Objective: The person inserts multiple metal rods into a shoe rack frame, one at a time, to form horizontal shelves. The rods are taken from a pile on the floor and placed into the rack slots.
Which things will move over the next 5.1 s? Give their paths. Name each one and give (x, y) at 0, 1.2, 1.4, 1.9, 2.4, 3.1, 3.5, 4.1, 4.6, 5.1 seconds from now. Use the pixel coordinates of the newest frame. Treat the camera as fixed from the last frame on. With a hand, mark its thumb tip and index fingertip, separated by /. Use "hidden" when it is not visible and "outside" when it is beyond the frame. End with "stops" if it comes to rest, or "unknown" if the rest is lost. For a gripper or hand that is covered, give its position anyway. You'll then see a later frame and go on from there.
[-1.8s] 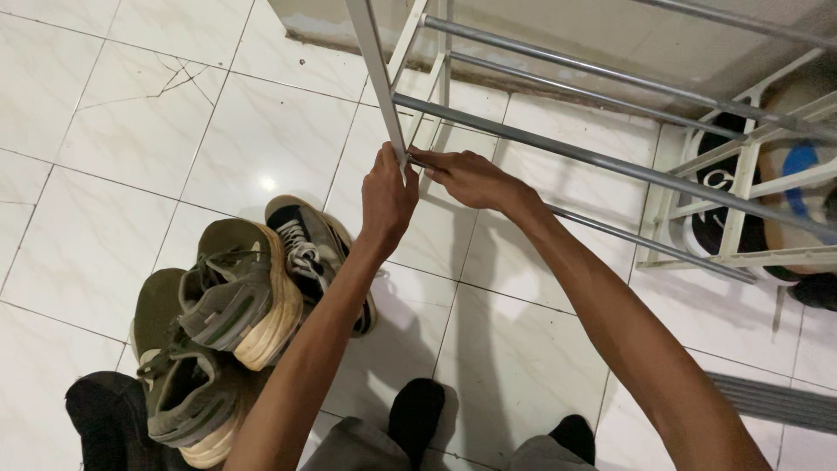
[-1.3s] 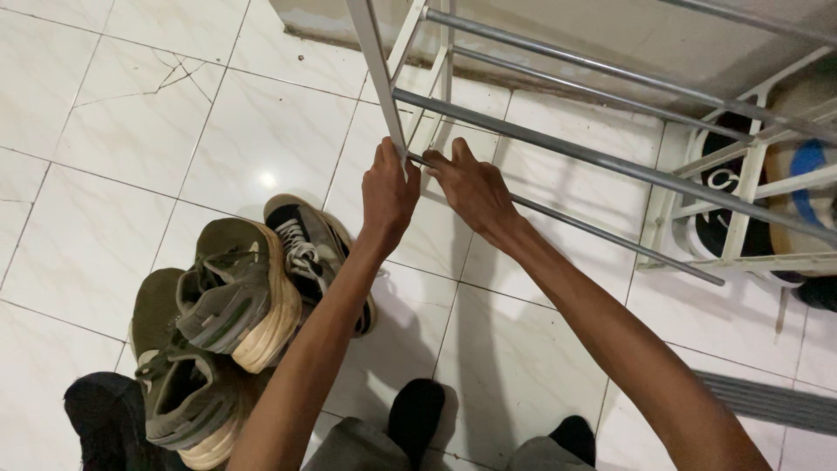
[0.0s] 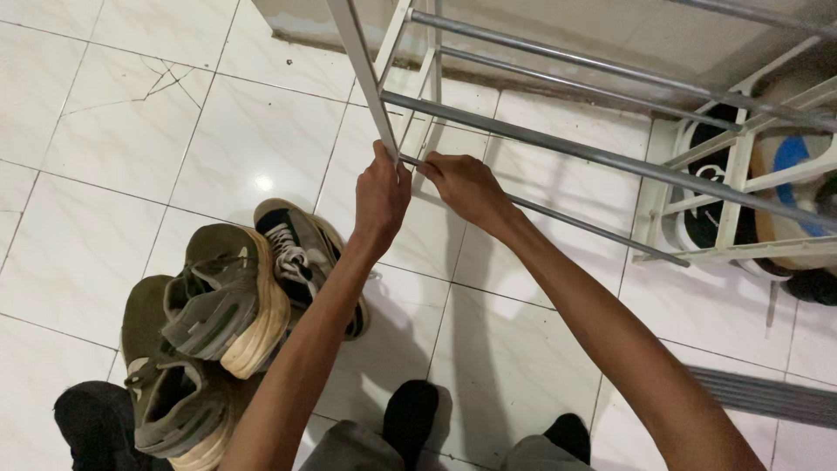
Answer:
gray metal rod: (544, 211) (534, 219) (536, 204) (534, 188) (539, 172) (544, 154) (544, 150) (543, 144) stops
left hand: (402, 166)/(388, 154) (387, 166)/(372, 156) (387, 171)/(371, 163) (426, 203)/(423, 185) (437, 170)/(436, 155) (421, 152)/(422, 118) (418, 149)/(419, 114) (430, 145)/(420, 118) (442, 145)/(421, 116) (446, 149)/(423, 116)
right hand: (419, 166)/(433, 179) (454, 183)/(441, 149) (434, 177)/(418, 154) (437, 175)/(427, 160) (477, 169)/(480, 170) (472, 132)/(469, 126) (477, 134)/(470, 128) (473, 130)/(460, 117) (465, 131)/(458, 117) (468, 125)/(462, 117)

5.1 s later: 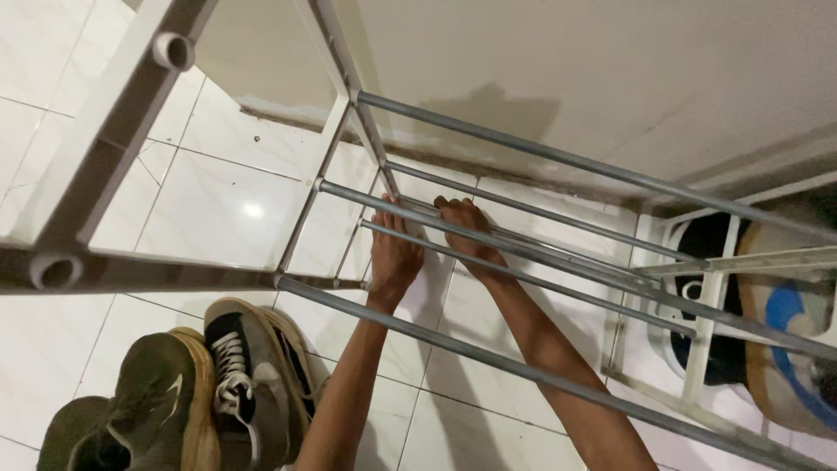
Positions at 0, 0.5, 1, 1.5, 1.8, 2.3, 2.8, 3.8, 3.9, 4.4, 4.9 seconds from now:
gray metal rod: (527, 239) (523, 237) (515, 233) (510, 234) (512, 233) (512, 231) (513, 232) (521, 231) (520, 231) (524, 226) (524, 236)
right hand: (442, 214)/(436, 205) (441, 211)/(435, 204) (433, 209)/(433, 206) (426, 208)/(425, 202) (423, 206)/(422, 198) (422, 203)/(423, 207) (439, 214)/(435, 202) (446, 210)/(450, 206) (447, 210)/(450, 207) (447, 209)/(447, 210) (444, 216)/(444, 222)

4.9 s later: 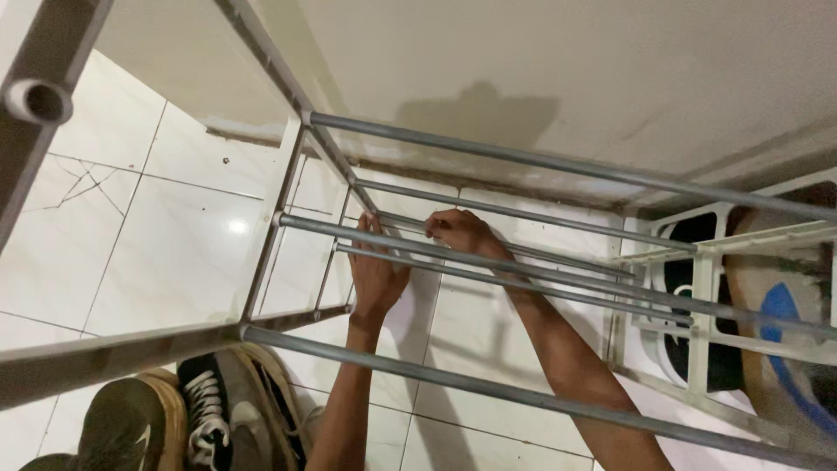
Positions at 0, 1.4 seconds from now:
gray metal rod: (513, 247) (505, 271)
left hand: (406, 257)/(371, 220) (475, 273)/(484, 258)
right hand: (429, 231)/(431, 237) (580, 276)/(601, 263)

